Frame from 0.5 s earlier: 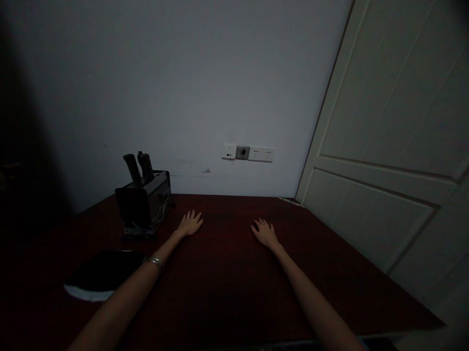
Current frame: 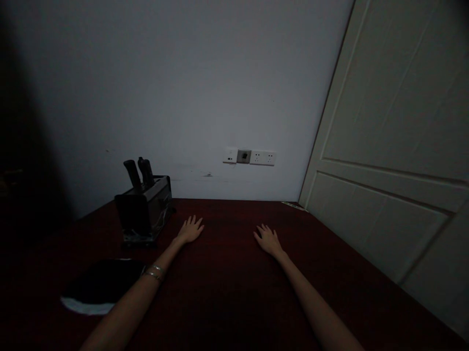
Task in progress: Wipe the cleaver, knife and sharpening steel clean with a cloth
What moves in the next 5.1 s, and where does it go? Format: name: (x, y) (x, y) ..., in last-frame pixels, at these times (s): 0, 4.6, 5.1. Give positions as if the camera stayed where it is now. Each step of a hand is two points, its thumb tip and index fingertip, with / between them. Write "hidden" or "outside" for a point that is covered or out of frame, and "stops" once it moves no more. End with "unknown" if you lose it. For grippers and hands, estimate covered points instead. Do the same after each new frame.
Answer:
steel cleaver with black handle: (135, 177) (121, 159) (110, 137)
left hand: (204, 226)/(201, 218) (118, 132)/(124, 130) (104, 97)/(112, 97)

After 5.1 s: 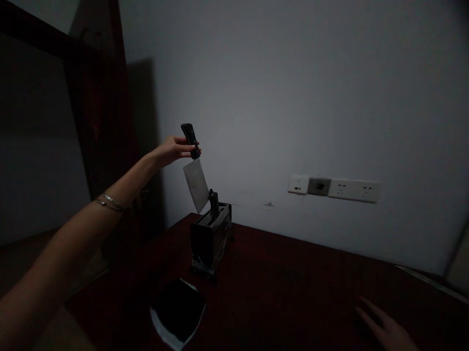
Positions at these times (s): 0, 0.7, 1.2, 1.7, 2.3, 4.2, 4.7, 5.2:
steel cleaver with black handle: (195, 174) (265, 217) (321, 248) (341, 280) (329, 270) (322, 302) (320, 305) (308, 310)
black and white cloth: (178, 312) (178, 312) (178, 312) (178, 312) (178, 312) (185, 315) (229, 300) (289, 243)
left hand: (195, 147)/(199, 145) (269, 204)/(272, 192) (333, 267)/(332, 257) (342, 302)/(376, 304) (339, 331)/(357, 329) (161, 328)/(176, 329) (224, 263)/(230, 259) (271, 218)/(282, 218)

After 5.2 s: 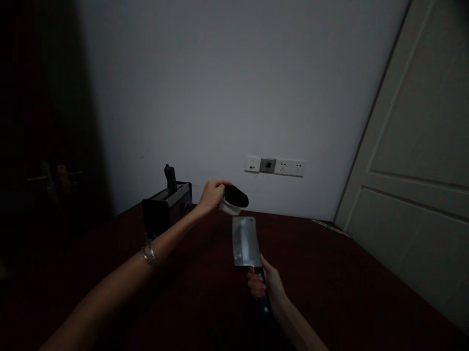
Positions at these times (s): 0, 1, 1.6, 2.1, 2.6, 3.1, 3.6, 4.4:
black and white cloth: (233, 199) (250, 227) (242, 219) (236, 214) (240, 216) stops
left hand: (222, 186)/(232, 185) (262, 251)/(262, 227) (248, 241)/(255, 223) (249, 234)/(251, 213) (254, 236)/(261, 218) (257, 239)/(261, 217) (254, 237)/(258, 216) (255, 237)/(257, 216)
right hand: (257, 251)/(254, 271) (258, 256)/(251, 272) (257, 253)/(252, 274) (254, 258)/(245, 278) stops

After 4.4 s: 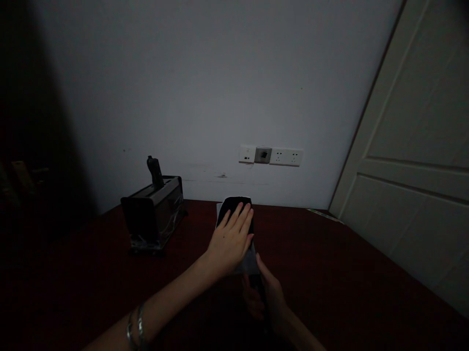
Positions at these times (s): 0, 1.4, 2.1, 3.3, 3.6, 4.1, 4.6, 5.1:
steel cleaver with black handle: (248, 262) (255, 259) (258, 259) (251, 255) (249, 254) (253, 252) (256, 252) (260, 252)
black and white cloth: (236, 216) (242, 218) (244, 223) (238, 221) (241, 220) (245, 218) (251, 218) (255, 220)
left hand: (252, 234)/(254, 211) (260, 239)/(260, 214) (260, 245)/(263, 218) (247, 244)/(256, 222) unknown
right hand: (255, 252)/(246, 283) (261, 250)/(250, 279) (262, 249)/(256, 283) (259, 248)/(256, 277) (257, 250)/(256, 276) (261, 249)/(258, 273) (263, 248)/(262, 270) (266, 247)/(264, 267)

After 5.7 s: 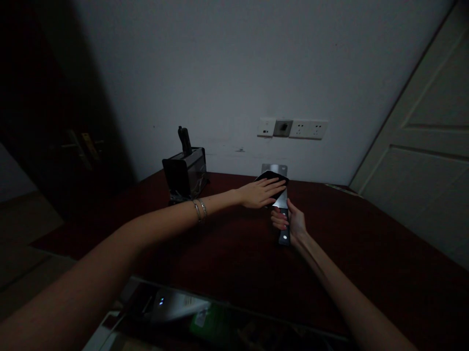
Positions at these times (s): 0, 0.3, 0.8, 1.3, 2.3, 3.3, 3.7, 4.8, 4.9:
black and white cloth: (272, 186) (263, 171) (265, 174) (271, 184) (273, 180) (272, 185) (270, 174) (276, 169) (273, 163)
left hand: (275, 201)/(285, 188) (268, 182)/(275, 170) (270, 188)/(278, 174) (273, 201)/(286, 187) (283, 195)/(288, 179) (282, 204)/(287, 178) (282, 192)/(281, 166) (285, 181)/(289, 157) (283, 175)/(285, 152)
right hand: (284, 200)/(281, 210) (278, 200)/(278, 212) (280, 200)/(278, 213) (283, 199)/(281, 211) (281, 199)/(277, 213) (283, 197)/(277, 212) (283, 195)/(278, 211) (283, 194)/(274, 213) (282, 195)/(273, 214)

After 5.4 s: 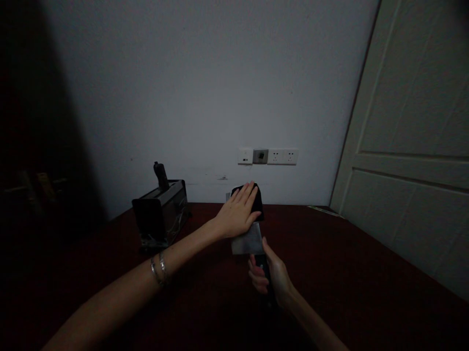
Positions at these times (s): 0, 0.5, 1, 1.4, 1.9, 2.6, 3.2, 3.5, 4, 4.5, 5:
steel cleaver with black handle: (251, 242) (257, 242) (250, 236) (251, 238) (258, 237) (260, 239) (259, 240) (259, 239) (254, 238) stops
black and white cloth: (248, 203) (254, 210) (238, 193) (243, 198) (243, 213) (246, 225) (247, 216) (255, 225) (248, 203) (248, 204) (240, 196)
left hand: (260, 214)/(259, 189) (267, 228)/(268, 199) (250, 203)/(248, 181) (254, 210)/(254, 186) (252, 231)/(257, 203) (252, 247)/(262, 217) (258, 237)/(261, 207) (268, 243)/(269, 214) (262, 215)/(259, 192) (260, 217)/(259, 193) (253, 204)/(250, 183)

